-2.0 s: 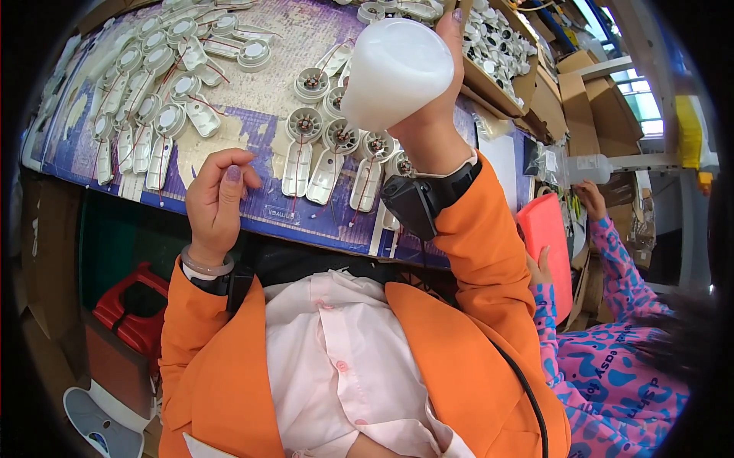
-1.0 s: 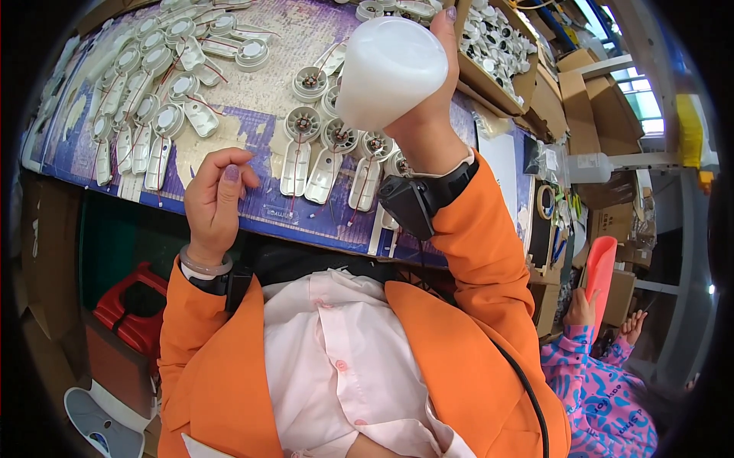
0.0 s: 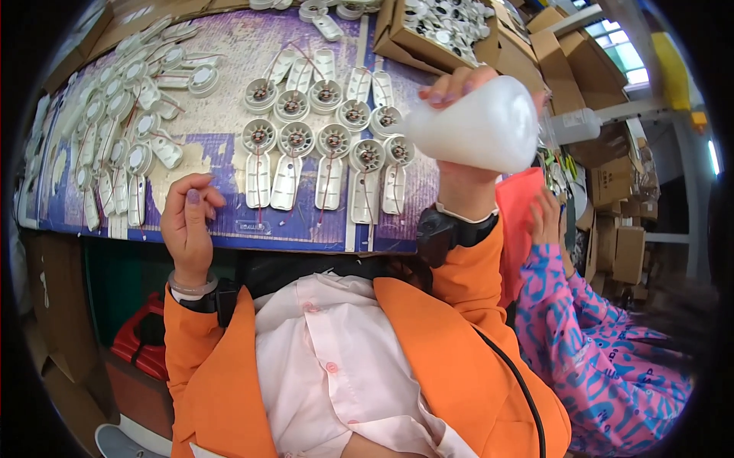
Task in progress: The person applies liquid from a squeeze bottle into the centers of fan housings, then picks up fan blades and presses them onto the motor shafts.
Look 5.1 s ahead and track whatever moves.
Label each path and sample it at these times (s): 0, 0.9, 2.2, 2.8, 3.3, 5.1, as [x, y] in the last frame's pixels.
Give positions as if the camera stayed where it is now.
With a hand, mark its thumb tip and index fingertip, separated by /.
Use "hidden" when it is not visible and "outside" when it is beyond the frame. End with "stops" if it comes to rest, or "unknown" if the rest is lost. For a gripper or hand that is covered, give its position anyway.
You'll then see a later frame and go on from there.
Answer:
white translucent squeeze bottle: [476, 126] [295, 171] [428, 83] [434, 89] stops
left hand: [195, 192]/[207, 177] [226, 253]/[250, 177] [169, 189]/[182, 173] [191, 190]/[201, 184] [201, 187]/[213, 177] [225, 171]/[239, 161]
right hand: [544, 105]/[470, 80] [299, 301]/[324, 204] [405, 91]/[435, 74] [483, 116]/[514, 101] [477, 111]/[490, 93] unknown

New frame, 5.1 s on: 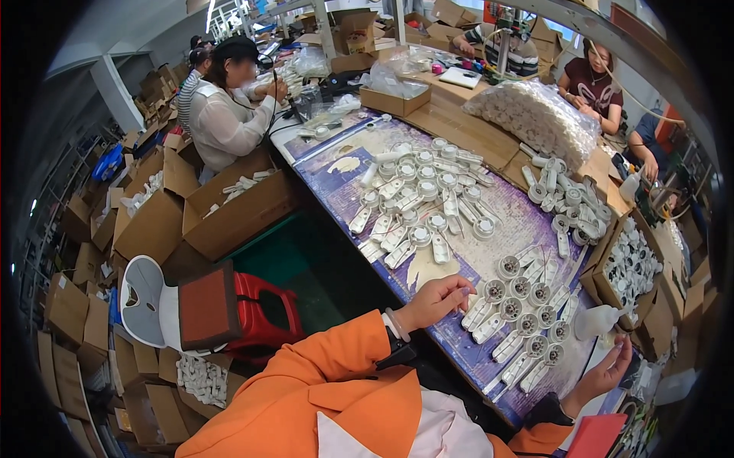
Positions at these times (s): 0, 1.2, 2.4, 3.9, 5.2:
left hand: [465, 292]/[473, 293] [453, 293]/[460, 292] [461, 305]/[468, 300] [463, 306]/[466, 305] [456, 311]/[457, 315]

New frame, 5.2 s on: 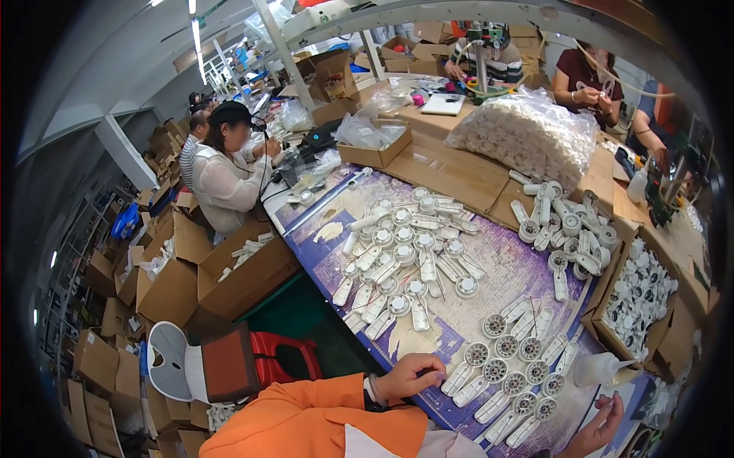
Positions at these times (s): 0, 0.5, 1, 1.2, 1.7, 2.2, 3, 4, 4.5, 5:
left hand: [439, 376]/[441, 378] [438, 369]/[443, 370] [441, 367]/[444, 367] [439, 367]/[442, 367] [439, 367]/[442, 365] [442, 367]/[445, 367] [434, 362]/[437, 363] stops
right hand: [613, 402]/[616, 395] [608, 404]/[615, 391] [611, 399]/[618, 386] [608, 392]/[613, 379] [608, 395]/[612, 382] [608, 400]/[613, 388] [639, 391]/[651, 377] [661, 281]/[677, 264] [644, 281]/[662, 262] [642, 281]/[658, 266]

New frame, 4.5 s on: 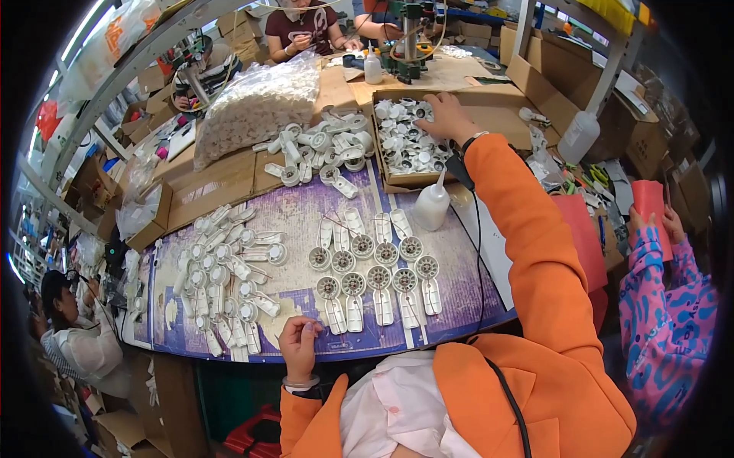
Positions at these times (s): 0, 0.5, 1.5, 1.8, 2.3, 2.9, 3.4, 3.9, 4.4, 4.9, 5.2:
right hand: [419, 122]/[426, 99] [417, 124]/[424, 104] [419, 130]/[425, 113] [420, 131]/[425, 115] [421, 130]/[425, 116] [422, 130]/[423, 116] [422, 132]/[422, 120] [423, 131]/[425, 121] stops

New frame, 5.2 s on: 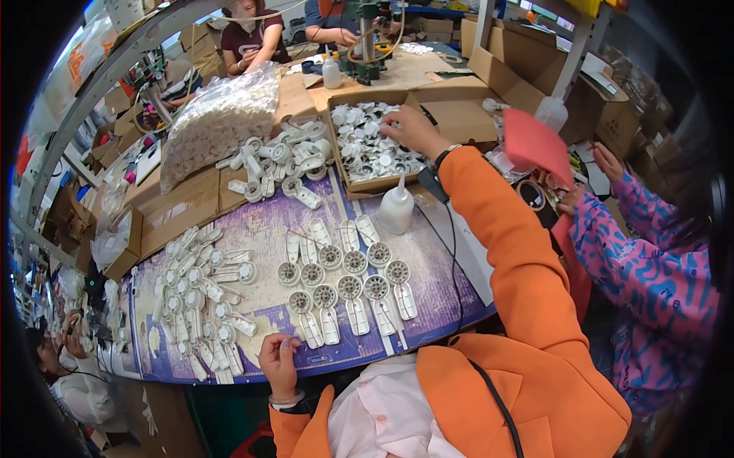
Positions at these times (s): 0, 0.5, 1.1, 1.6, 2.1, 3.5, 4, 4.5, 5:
handful of white fan blades: hidden hidden [413, 91] [338, 267] [327, 276] [340, 280] [328, 276] [342, 279] [355, 286]
white fan blade with dark hub: hidden hidden hidden hidden hidden [366, 215] [359, 222] [356, 245] [359, 250]
left hand: [286, 341]/[288, 339] [284, 339]/[288, 338] [270, 347]/[278, 345] [311, 281]/[357, 265] [302, 265]/[338, 252] [314, 261]/[336, 254] [300, 256]/[322, 251] [317, 253]/[337, 252] [339, 258]/[350, 257]
right hand: [384, 131]/[387, 125] [385, 124]/[390, 121] [418, 89]/[415, 88] [338, 275]/[335, 258] [335, 296]/[332, 282] [382, 206]/[359, 208] [376, 207]/[363, 222] [361, 223]/[360, 245] [356, 232]/[352, 248]

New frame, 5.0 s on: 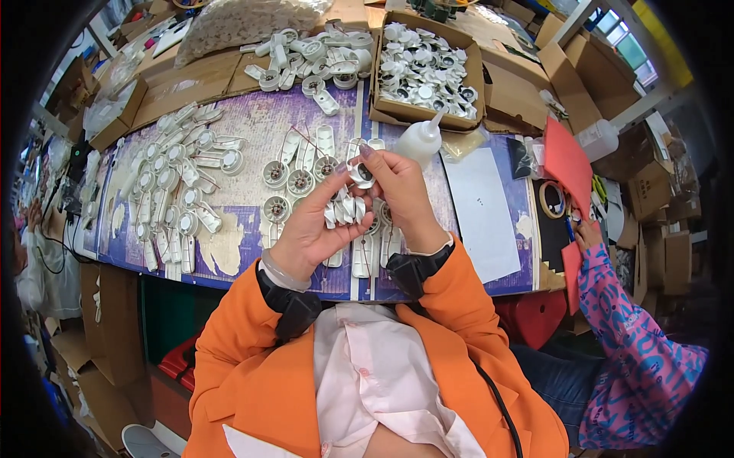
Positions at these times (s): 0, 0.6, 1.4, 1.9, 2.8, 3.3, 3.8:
handful of white fan blades: [344, 210] [342, 212] [334, 213] [339, 215] [224, 259] [226, 264] hidden
white fan blade with dark hub: [362, 172] [363, 175] [346, 172] [352, 173] [398, 156] [385, 183] [386, 182]
left hand: [337, 172]/[350, 176] [339, 177]/[350, 181] [328, 178]/[340, 176] [333, 180]/[348, 182] [197, 233]/[217, 226] [201, 239]/[218, 234] unknown
right hand: [367, 150]/[355, 167] [374, 150]/[350, 161] [358, 184]/[343, 150] [358, 185]/[348, 154] [396, 171]/[399, 145] [387, 193]/[388, 169] [385, 195]/[385, 172]

